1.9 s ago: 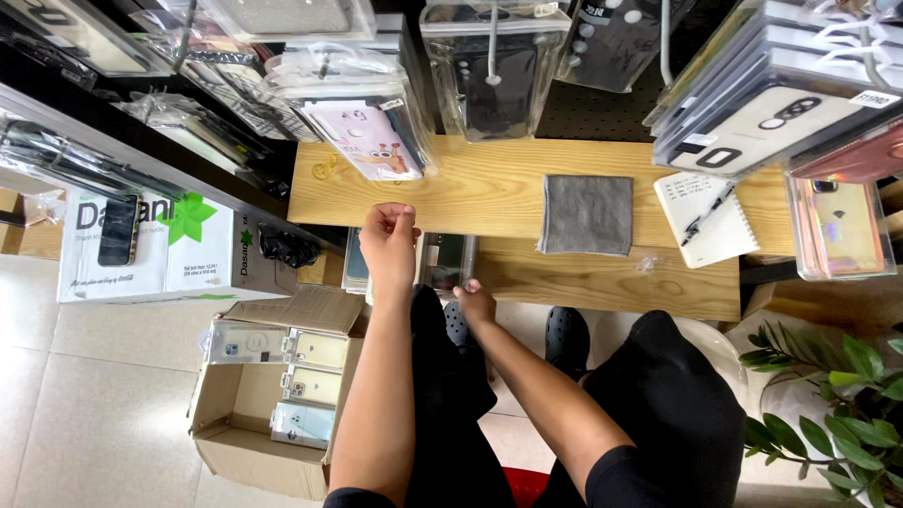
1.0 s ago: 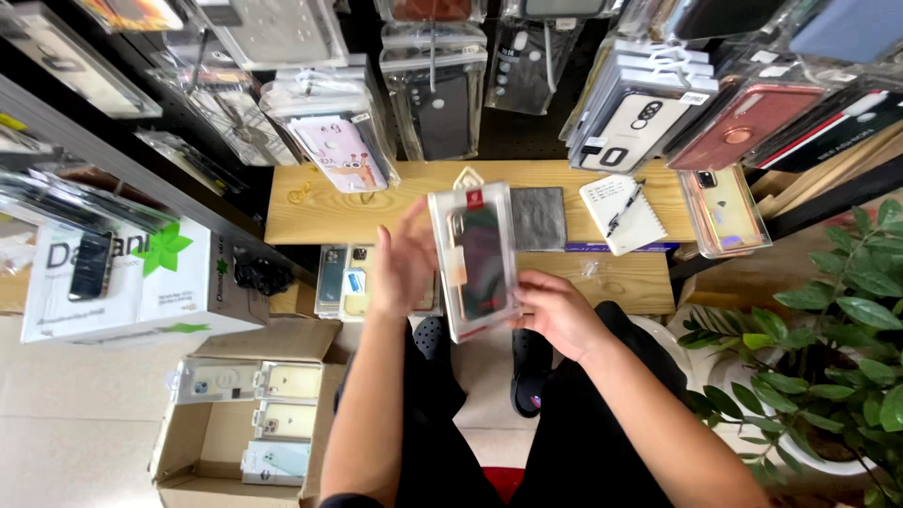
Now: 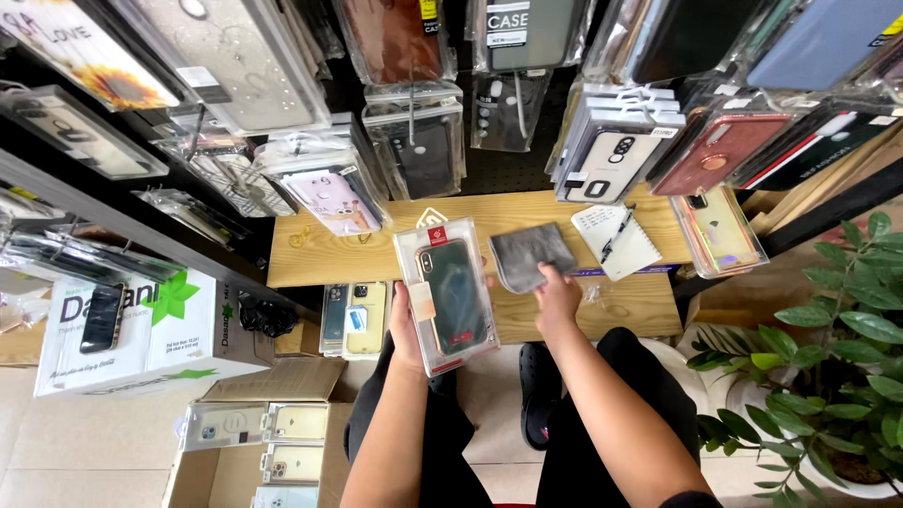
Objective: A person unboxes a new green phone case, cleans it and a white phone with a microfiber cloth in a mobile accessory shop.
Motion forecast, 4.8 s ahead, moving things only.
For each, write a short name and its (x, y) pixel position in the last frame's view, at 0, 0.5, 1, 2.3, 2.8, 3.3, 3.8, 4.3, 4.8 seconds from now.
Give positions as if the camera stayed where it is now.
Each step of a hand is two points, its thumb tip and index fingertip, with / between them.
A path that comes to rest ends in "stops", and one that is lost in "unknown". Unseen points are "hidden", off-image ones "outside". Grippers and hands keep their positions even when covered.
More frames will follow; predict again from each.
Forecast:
white phone case retail box with clear front: (446, 295) (470, 301) (487, 360) (491, 301) (455, 285) (396, 288) (477, 348) (483, 309) (459, 315)
gray microfiber cloth: (532, 257) (562, 257) (506, 269) (510, 277) (475, 311) (449, 356) (500, 269) (492, 344) (557, 409)
green phone case with gold trim: (453, 295) (475, 301) hidden hidden hidden (402, 285) (489, 372) (487, 302) (466, 316)
left hand: (395, 276)/(458, 249) (446, 281)/(485, 262) (472, 300)/(513, 287) (502, 311)/(488, 259) (454, 286)/(441, 252) (358, 273)/(392, 249) (456, 317)/(488, 309) (433, 294)/(509, 292) (404, 289)/(479, 264)
right hand: (537, 261)/(551, 274) (542, 278)/(565, 261) (490, 315)/(478, 278) (504, 308)/(499, 271) (474, 335)/(463, 306) (455, 390)/(437, 373) (501, 338)/(467, 285) (483, 404)/(453, 368) (590, 404)/(571, 416)

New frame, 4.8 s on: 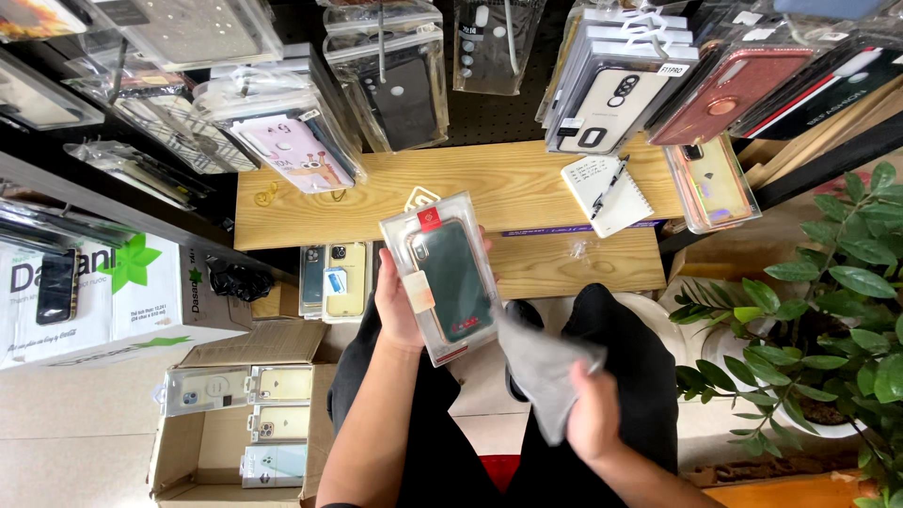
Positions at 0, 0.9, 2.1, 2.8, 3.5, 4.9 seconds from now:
white phone case retail box with clear front: (443, 279) (450, 312) (507, 387) (484, 357) (453, 366) (486, 387)
gray microfiber cloth: (545, 370) (528, 352) (529, 356) (553, 410) (505, 365) (495, 374)
green phone case with gold trim: (450, 281) (458, 313) hidden hidden hidden hidden
left hand: (382, 253)/(464, 223) (389, 289)/(428, 264) (535, 430)/(504, 341) (512, 382)/(477, 329) (527, 394)/(499, 350) (438, 338)/(496, 326)
right hand: (577, 363)/(557, 374) (524, 371)/(516, 332) (547, 386)/(520, 347) (562, 394)/(537, 418) (514, 401)/(503, 347) (470, 443)/(441, 395)

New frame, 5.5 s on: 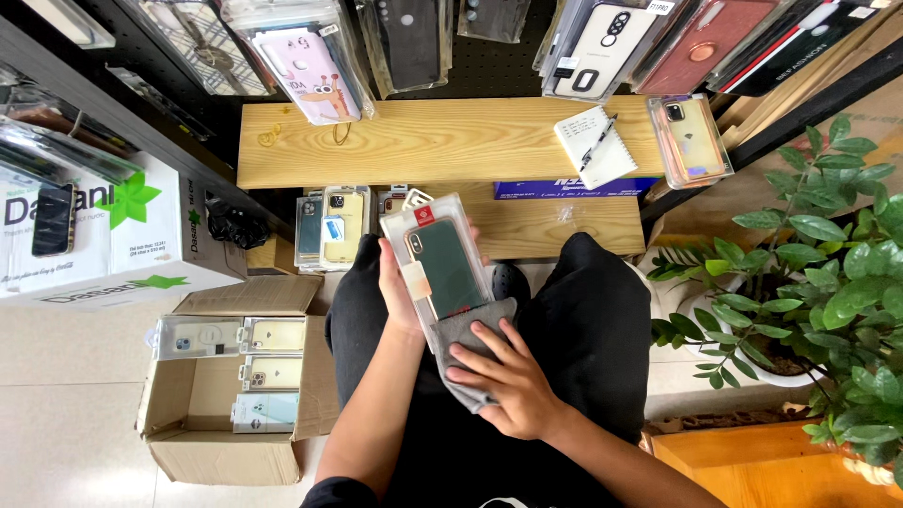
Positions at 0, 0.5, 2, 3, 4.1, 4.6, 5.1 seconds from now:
white phone case retail box with clear front: (439, 271) (469, 291) (475, 301) (468, 271) (473, 322) (449, 283) (471, 301)
gray microfiber cloth: (473, 350) (567, 271) (549, 263) (521, 332) (482, 284) (474, 362) (558, 274)
green phone case with gold trim: (444, 270) (473, 294) (479, 304) (474, 277) hidden hidden hidden
left hand: (382, 240)/(453, 213) (419, 242)/(490, 238) (427, 253)/(475, 257) (408, 246)/(409, 222) (428, 253)/(481, 250) (392, 250)/(450, 229) (425, 250)/(477, 243)
right hand: (475, 405)/(448, 374) (580, 299)/(558, 253) (574, 254)/(556, 278) (513, 330)/(524, 309) (454, 344)/(434, 302) (470, 416)/(445, 386) (563, 313)/(545, 269)

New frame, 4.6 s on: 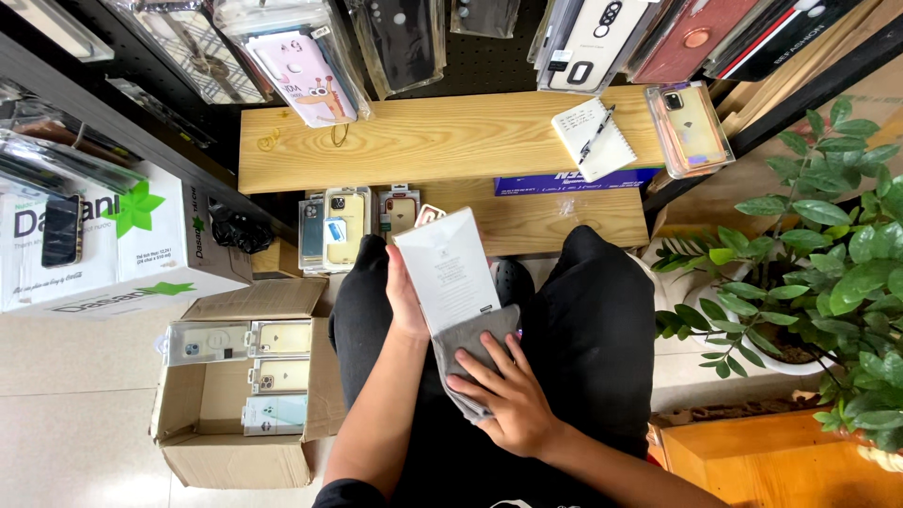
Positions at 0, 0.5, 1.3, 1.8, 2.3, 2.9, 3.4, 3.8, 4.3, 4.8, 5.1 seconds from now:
white phone case retail box with clear front: (449, 279) (471, 297) (444, 277) (425, 258) (426, 257) (412, 260) (430, 272) (419, 273) (417, 263) (493, 334) (471, 274)
gray microfiber cloth: (477, 357) (556, 266) (484, 321) (521, 303) (496, 321) (487, 351) (523, 297) (492, 334) (498, 357) (492, 263) (479, 318)
left hand: (391, 249)/(448, 226) (423, 247)/(476, 238) (383, 242)/(436, 220) (351, 245)/(387, 205) (348, 260)/(371, 212) (340, 275)/(368, 215) (356, 310)/(380, 223) (354, 327)/(358, 231) (362, 296)/(377, 223) (430, 253)/(488, 239) (407, 242)/(497, 239)
right hand: (474, 411)/(449, 381) (561, 305)/(543, 261) (473, 360)/(457, 329) (538, 316)/(523, 310) (494, 325)/(485, 291) (526, 336)/(503, 326) (549, 272)/(518, 257) (527, 301)/(499, 287) (543, 330)/(512, 315) (473, 326)/(445, 276) (465, 375)/(436, 343)

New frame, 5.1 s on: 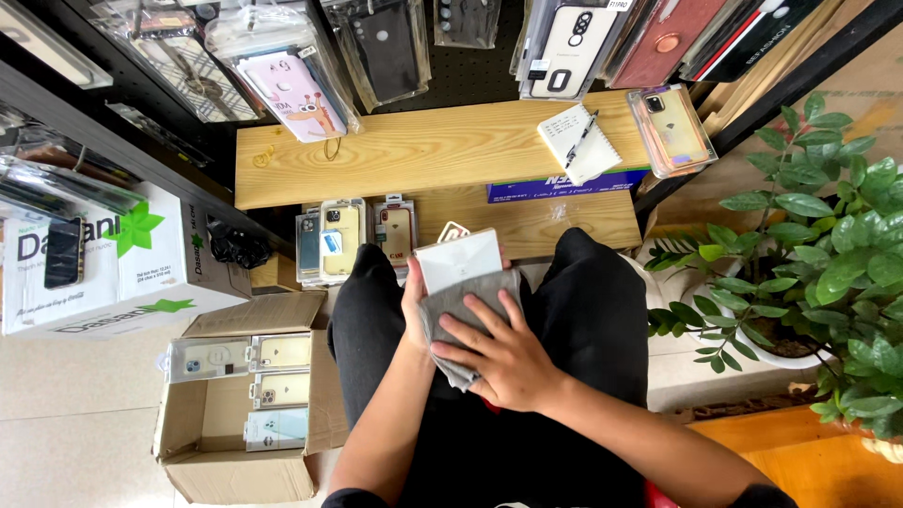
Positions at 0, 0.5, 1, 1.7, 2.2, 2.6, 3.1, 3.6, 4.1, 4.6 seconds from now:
white phone case retail box with clear front: (463, 279) (438, 284) (445, 277) (430, 261) (427, 230) (429, 221) (439, 208) (444, 240) stops
gray microfiber cloth: (471, 322) (472, 364) (524, 320) (489, 343) (530, 208) (499, 141) (488, 83) stops
left hand: (399, 250)/(487, 244) (379, 251)/(428, 223) (447, 258)/(416, 219) (461, 247)/(372, 220) (390, 197)/(410, 175) (383, 186)/(422, 160) (397, 163)/(442, 149) (432, 170)/(473, 192) (436, 162)/(475, 192) (430, 162)/(470, 192)
right hand: (460, 379)/(430, 347) (477, 417)/(450, 388) (548, 295)/(531, 295) (498, 323)/(494, 324) (562, 186)/(541, 190) (534, 145)/(510, 150) (490, 156)/(508, 122) (478, 200)/(471, 179) (477, 208)/(472, 192) (483, 193)/(471, 190)

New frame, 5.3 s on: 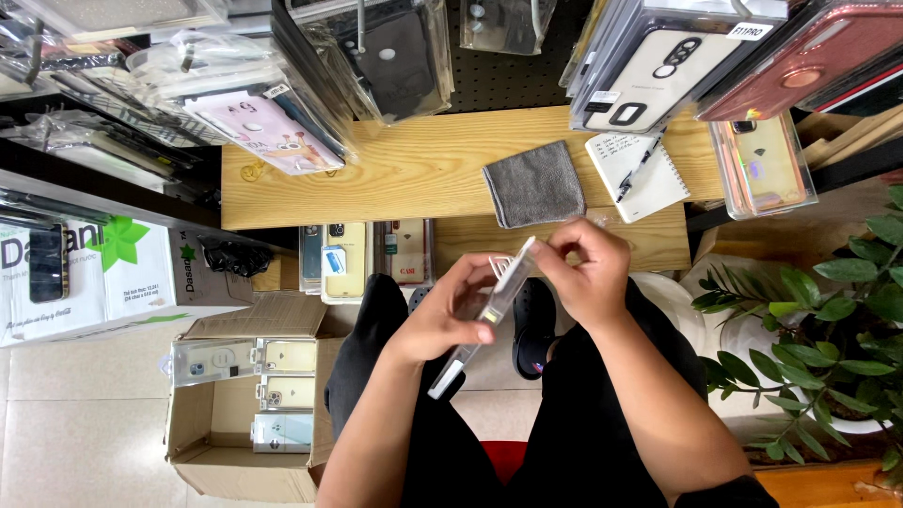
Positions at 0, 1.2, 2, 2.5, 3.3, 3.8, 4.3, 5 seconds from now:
white phone case retail box with clear front: (484, 317) (461, 290) (435, 265) (407, 240) (368, 188) (362, 187) stops
green phone case with gold trim: hidden (507, 253) (530, 210) (553, 206) (509, 245) (502, 245) (495, 236) (491, 202)
clear plastic packaging tray: hidden (516, 255) (532, 211) (558, 207) (508, 245) (502, 244) (494, 232) (462, 204)
left hand: (497, 341)/(507, 255) (505, 331)/(476, 228) (490, 297)/(467, 218) (457, 241)/(414, 212) (414, 170)/(368, 145) (401, 175)/(357, 150) (466, 223)/(471, 220) (455, 213)/(455, 197)
right hand: (535, 239)/(546, 251) (568, 222)/(551, 213) (584, 195)/(581, 185) (614, 180)/(621, 175) (549, 199)/(547, 200) (536, 196)/(535, 194) (515, 209)/(561, 162) (477, 236)/(501, 192)

